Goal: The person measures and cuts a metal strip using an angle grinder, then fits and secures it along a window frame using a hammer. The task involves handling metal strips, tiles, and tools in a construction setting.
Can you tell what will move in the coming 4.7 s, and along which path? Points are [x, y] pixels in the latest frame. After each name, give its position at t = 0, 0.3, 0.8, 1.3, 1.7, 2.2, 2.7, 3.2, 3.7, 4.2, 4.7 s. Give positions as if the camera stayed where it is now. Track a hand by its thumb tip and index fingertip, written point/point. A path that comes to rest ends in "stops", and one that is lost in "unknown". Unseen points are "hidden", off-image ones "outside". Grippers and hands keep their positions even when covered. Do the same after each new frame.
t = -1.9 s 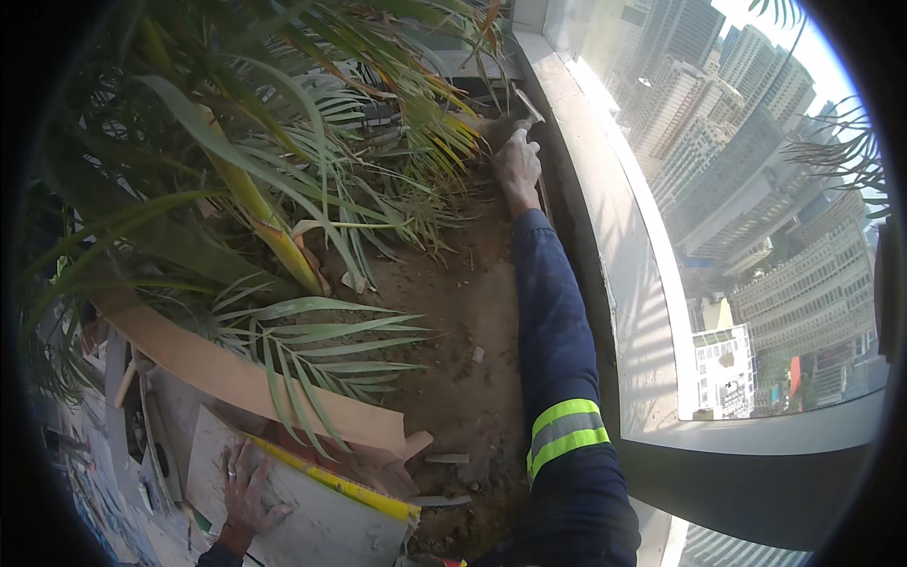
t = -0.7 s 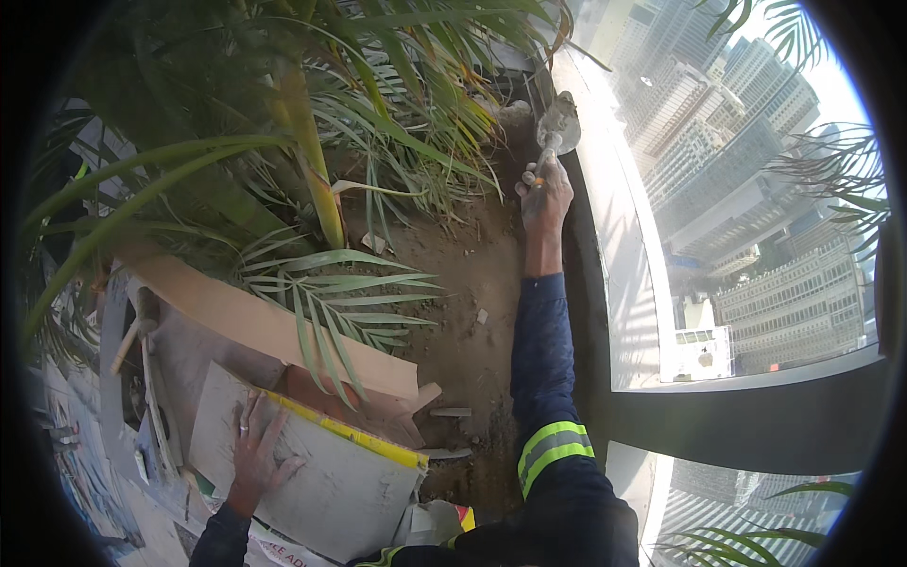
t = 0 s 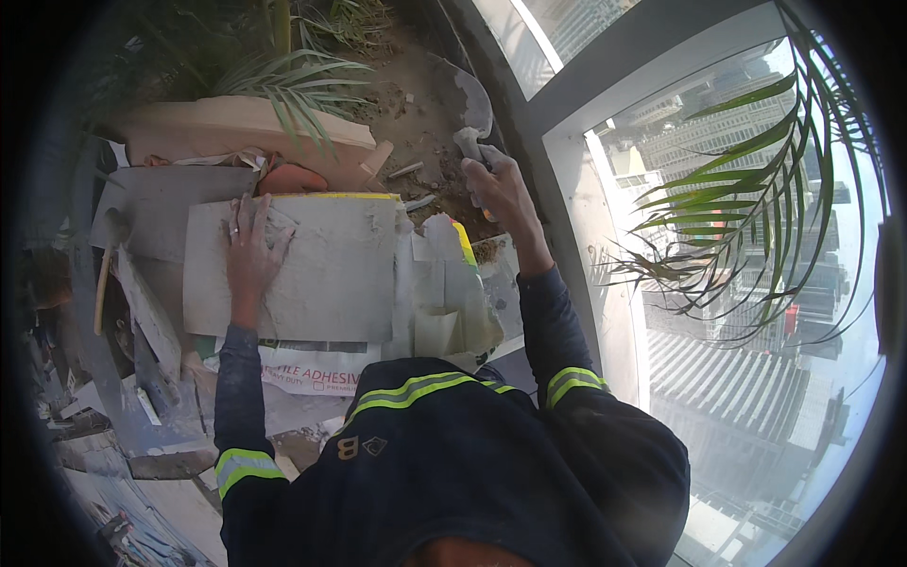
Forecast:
metal trowel: [466, 125] [517, 69] outside [480, 13] [504, 63] [481, 14] [472, 12] [485, 2] [477, 20] [491, 24] [466, 13]
right hand: [469, 161]/[466, 160] [525, 113]/[524, 87] [478, 11]/[475, 5] [499, 28]/[502, 24] [545, 82]/[527, 75] [518, 29]/[504, 27] [497, 28]/[494, 23] [526, 20]/[500, 12] [510, 37]/[500, 31] [535, 36]/[510, 26] [483, 33]/[486, 21]

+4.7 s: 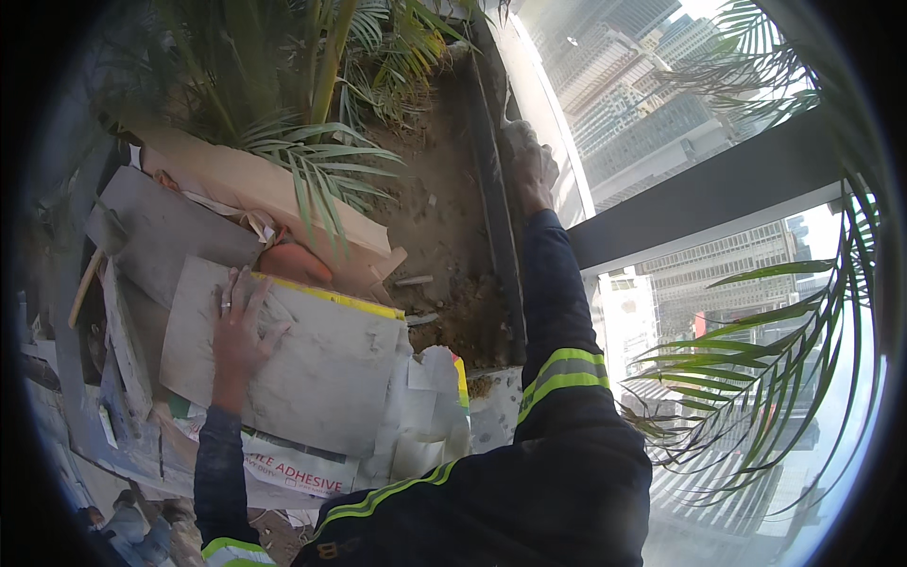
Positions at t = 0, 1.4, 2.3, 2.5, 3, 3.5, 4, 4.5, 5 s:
metal trowel: [507, 119] [497, 118] [509, 111] [508, 118] [505, 138] [511, 121] [508, 162] [521, 143] [512, 158]
right hand: [519, 146]/[525, 133] [519, 128]/[514, 118] [518, 128]/[524, 130] [526, 134]/[518, 122] [520, 149]/[516, 136] [526, 139]/[516, 125] [522, 184]/[520, 172] [546, 170]/[534, 157] [533, 171]/[530, 160]

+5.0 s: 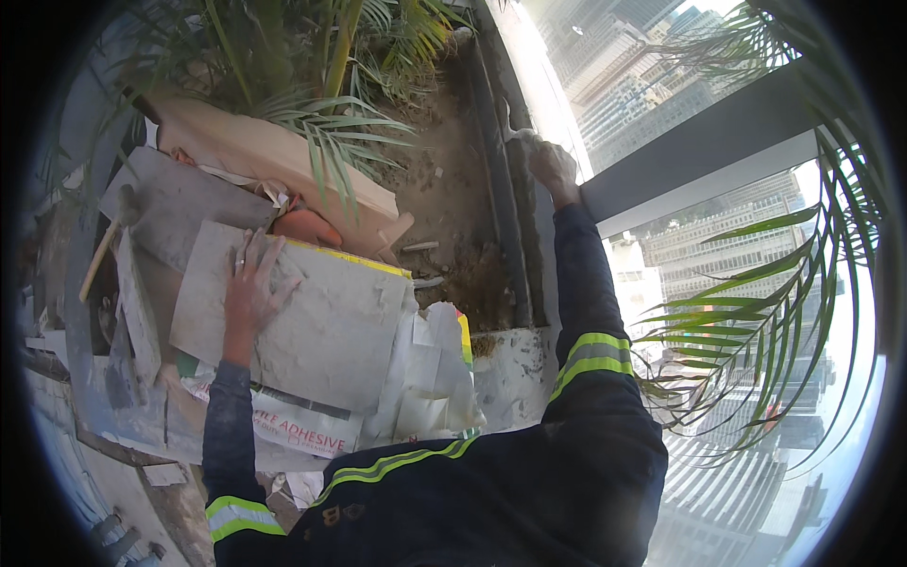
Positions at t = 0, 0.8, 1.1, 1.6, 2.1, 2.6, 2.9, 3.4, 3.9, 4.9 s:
metal trowel: [510, 132] [513, 185] [536, 227] [530, 208] [555, 288] [564, 311] [540, 263] [571, 334] [570, 310] [546, 266]
left hand: [294, 282]/[280, 237] [294, 274]/[280, 234] [295, 273]/[280, 233] [292, 265]/[282, 228] [290, 262]/[280, 226] [287, 265]/[278, 230] [286, 264]/[277, 227] [286, 265]/[278, 229] [286, 262]/[277, 226] [295, 266]/[283, 227]
right hand: [530, 143]/[528, 133] [538, 211]/[540, 194] [562, 256]/[563, 230] [555, 226]/[546, 211] [578, 313]/[567, 293] [592, 342]/[579, 323] [570, 294]/[560, 272] [600, 352]/[586, 336] [598, 334]/[581, 315] [561, 306]/[569, 304]

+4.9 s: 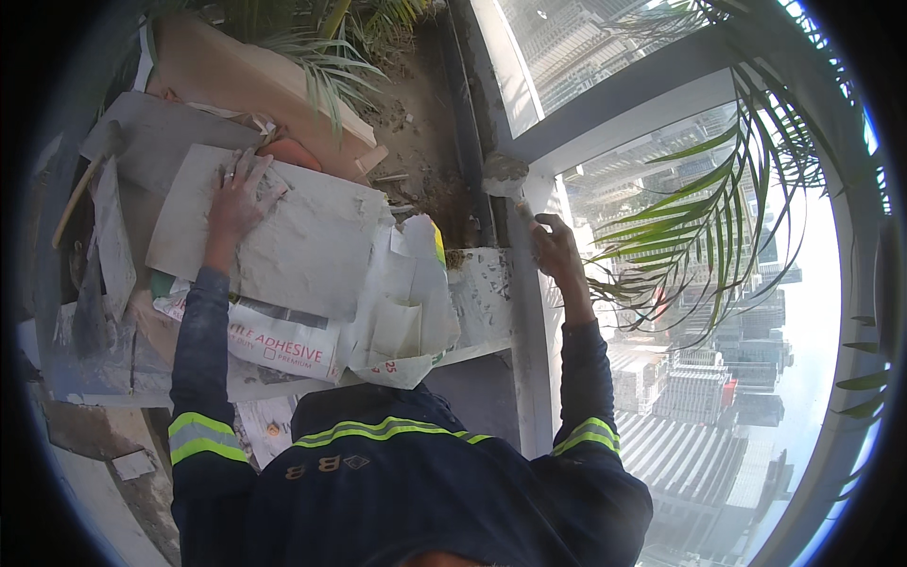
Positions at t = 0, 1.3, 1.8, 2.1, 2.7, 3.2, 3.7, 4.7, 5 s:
metal trowel: [512, 184] [487, 107] [490, 64] [468, 18] outside outside outside outside outside
left hand: [275, 190]/[267, 154] [277, 201]/[264, 163] [275, 207]/[263, 165] [271, 220]/[256, 176] [269, 222]/[238, 196] [271, 222]/[241, 192] unknown
right hand: [527, 216]/[533, 222] [497, 114]/[485, 109] [498, 80]/[483, 76] [461, 21]/[453, 27] [428, 10]/[445, 4] [430, 8]/[435, 9] [440, 5]/[445, 3] [419, 17]/[435, 16] [426, 6]/[430, 7]

